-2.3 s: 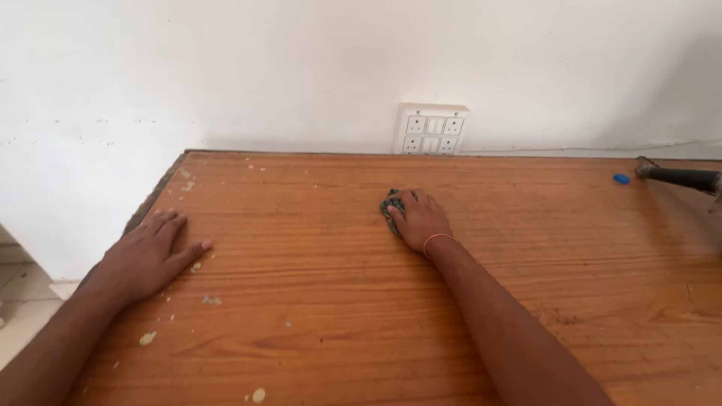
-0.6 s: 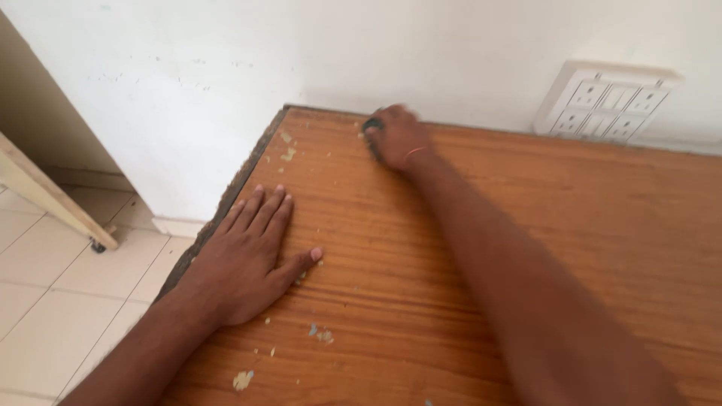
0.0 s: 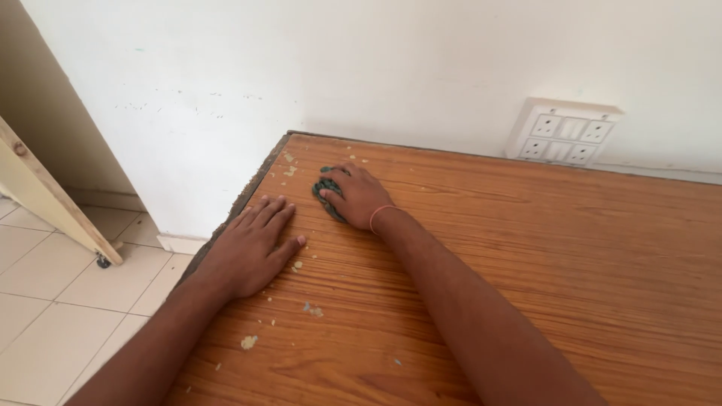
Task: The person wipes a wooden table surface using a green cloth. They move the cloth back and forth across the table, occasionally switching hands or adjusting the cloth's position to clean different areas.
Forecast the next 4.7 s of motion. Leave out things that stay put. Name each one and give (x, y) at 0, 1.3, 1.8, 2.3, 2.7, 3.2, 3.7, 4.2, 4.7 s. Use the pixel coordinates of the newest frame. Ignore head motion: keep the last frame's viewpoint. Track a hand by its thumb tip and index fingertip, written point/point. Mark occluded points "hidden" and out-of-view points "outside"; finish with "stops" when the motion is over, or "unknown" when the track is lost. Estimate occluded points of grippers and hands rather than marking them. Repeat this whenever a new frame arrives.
green patterned cloth: (328, 192) (435, 395) (471, 342) outside (436, 388) outside outside outside (458, 380)
left hand: (301, 236)/(286, 203) (313, 246)/(300, 205) (380, 304)/(380, 255) (386, 302)/(384, 248) stops
right hand: (323, 191)/(324, 175) outside/(410, 371) (483, 349)/(453, 306) outside (442, 400)/(414, 350) outside outside outside (444, 367)/(440, 344)

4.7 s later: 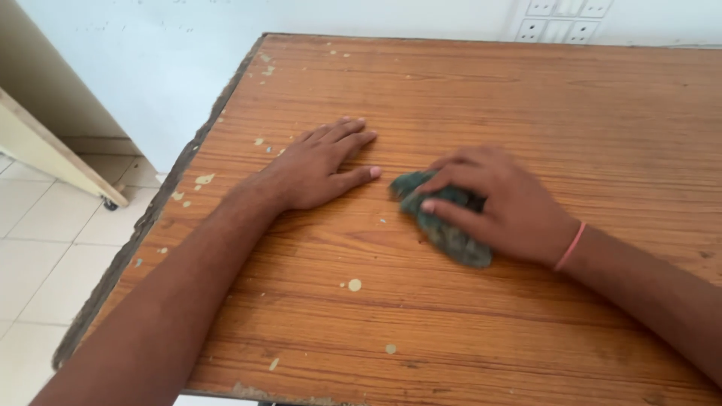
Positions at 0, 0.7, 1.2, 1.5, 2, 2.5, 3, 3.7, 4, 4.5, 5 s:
green patterned cloth: (442, 220) (420, 303) (394, 300) (441, 223) (452, 214) (426, 261) (270, 259) (279, 144) (305, 111) (348, 138) (308, 87)
left hand: (375, 172)/(369, 131) (378, 172)/(368, 129) (378, 172)/(370, 130) (379, 173)/(370, 131) (468, 239)/(439, 121) (428, 262)/(441, 202) (295, 292)/(266, 240) (296, 159)/(279, 129) (320, 118)/(307, 100) (357, 145)/(354, 132) (315, 88)/(308, 76)
right hand: (429, 210)/(425, 194) (409, 328)/(393, 311) (397, 307)/(358, 274) (433, 235)/(420, 182) (440, 209)/(446, 154) (459, 202)/(448, 168) (454, 203)/(441, 180) (451, 202)/(443, 185) (453, 203)/(444, 184) (442, 226)/(431, 204) (438, 225)/(431, 211)

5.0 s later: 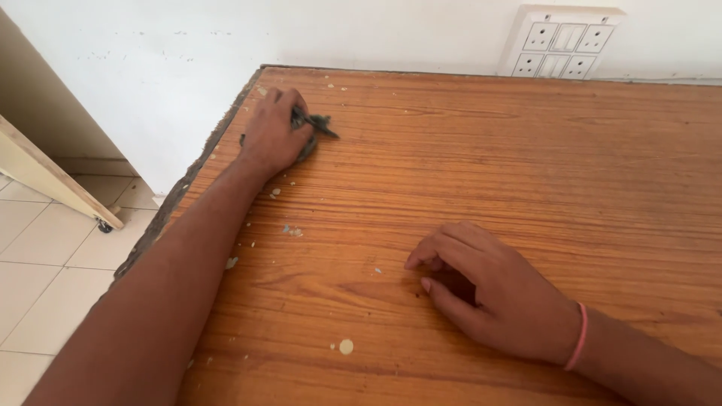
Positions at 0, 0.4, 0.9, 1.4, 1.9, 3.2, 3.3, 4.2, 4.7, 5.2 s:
green patterned cloth: (302, 129) (301, 116) (436, 133) (349, 111) (334, 106) (390, 122) (398, 134) (425, 202) (429, 148) (411, 108)
left hand: (309, 129)/(302, 118) (298, 105)/(308, 109) (438, 140)/(448, 130) (352, 109)/(357, 107) (340, 104)/(340, 97) (394, 122)/(392, 115) (406, 134)/(403, 127) (432, 162)/(447, 129) (417, 141)/(408, 114) (427, 164)/(397, 120)
right hand: (429, 286)/(422, 270) (419, 286)/(413, 277) (415, 294)/(414, 282) (415, 294)/(410, 281) (406, 291)/(413, 282) (423, 295)/(417, 287) (421, 300)/(415, 290) (409, 248)/(418, 194) (384, 171)/(398, 140) (410, 120)/(415, 93)

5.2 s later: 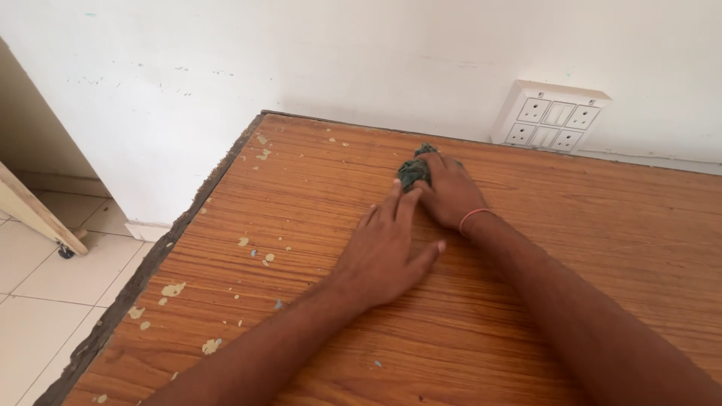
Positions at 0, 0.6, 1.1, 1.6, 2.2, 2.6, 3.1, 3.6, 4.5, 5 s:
green patterned cloth: (417, 170) (423, 191) (454, 186) (464, 156) (470, 186) (475, 228) (500, 286) (445, 404) (468, 343) outside
left hand: (438, 242)/(407, 188) (394, 214)/(378, 197) (395, 202)/(378, 199) (393, 186)/(378, 187) (390, 186)/(369, 189) (388, 186)/(369, 193) (392, 191)/(372, 199) stops
right hand: (416, 183)/(422, 156) (411, 197)/(423, 177) (448, 190)/(461, 176) (454, 155)/(468, 140) (464, 183)/(470, 169) (467, 230)/(472, 207) (490, 300)/(478, 263) outside/(408, 383) (461, 370)/(444, 312) outside

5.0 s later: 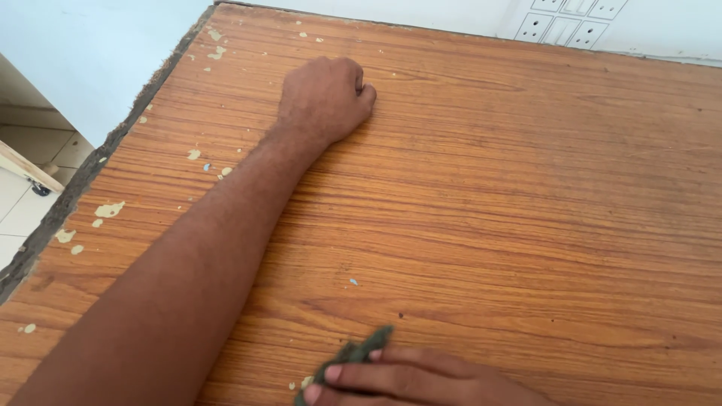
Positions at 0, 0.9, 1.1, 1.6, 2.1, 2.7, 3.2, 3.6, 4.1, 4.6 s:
green patterned cloth: (344, 367) (473, 216) (437, 269) (454, 213) (488, 177) (484, 201) (420, 152) (375, 126) (404, 146) (313, 95)
left hand: (369, 86)/(351, 94) (369, 85)/(353, 90) (370, 88)/(353, 92) (367, 85)/(351, 89) (372, 83)/(355, 90) (516, 206)/(494, 102) (421, 169)/(436, 134) (380, 139)/(386, 109) (411, 180)/(431, 139) (326, 124)/(336, 88)
right hand: outside/(328, 397) (458, 231)/(463, 174) (438, 299)/(408, 231) (443, 240)/(431, 185) (489, 191)/(484, 146) (477, 216)/(513, 116) (508, 215)/(502, 139) (493, 217)/(486, 169) (487, 213)/(474, 189) (487, 212)/(473, 188)

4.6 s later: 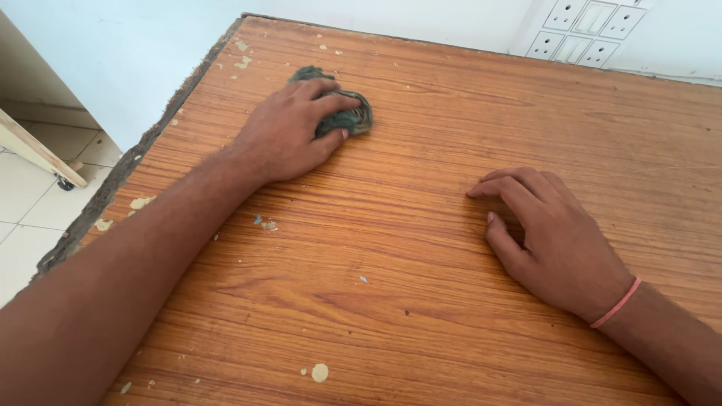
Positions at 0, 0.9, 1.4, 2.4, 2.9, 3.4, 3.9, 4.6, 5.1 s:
green patterned cloth: (333, 107) (308, 86) (304, 122) (339, 75) (400, 163) (344, 114) (394, 159) (419, 205) (512, 168)
left hand: (344, 134)/(354, 102) (327, 107)/(327, 75) (331, 149)/(329, 107) (359, 96)/(358, 65) (408, 197)/(421, 156) (366, 142)/(365, 107) (405, 188)/(414, 130) (411, 137)/(411, 106) (383, 165)/(377, 134)
right hand: (493, 221)/(481, 198) (490, 217)/(480, 195) (499, 223)/(488, 202) (493, 224)/(486, 202) (495, 226)/(484, 205) (491, 225)/(480, 204) (491, 227)/(482, 207) (419, 250)/(409, 208) (495, 201)/(512, 182)

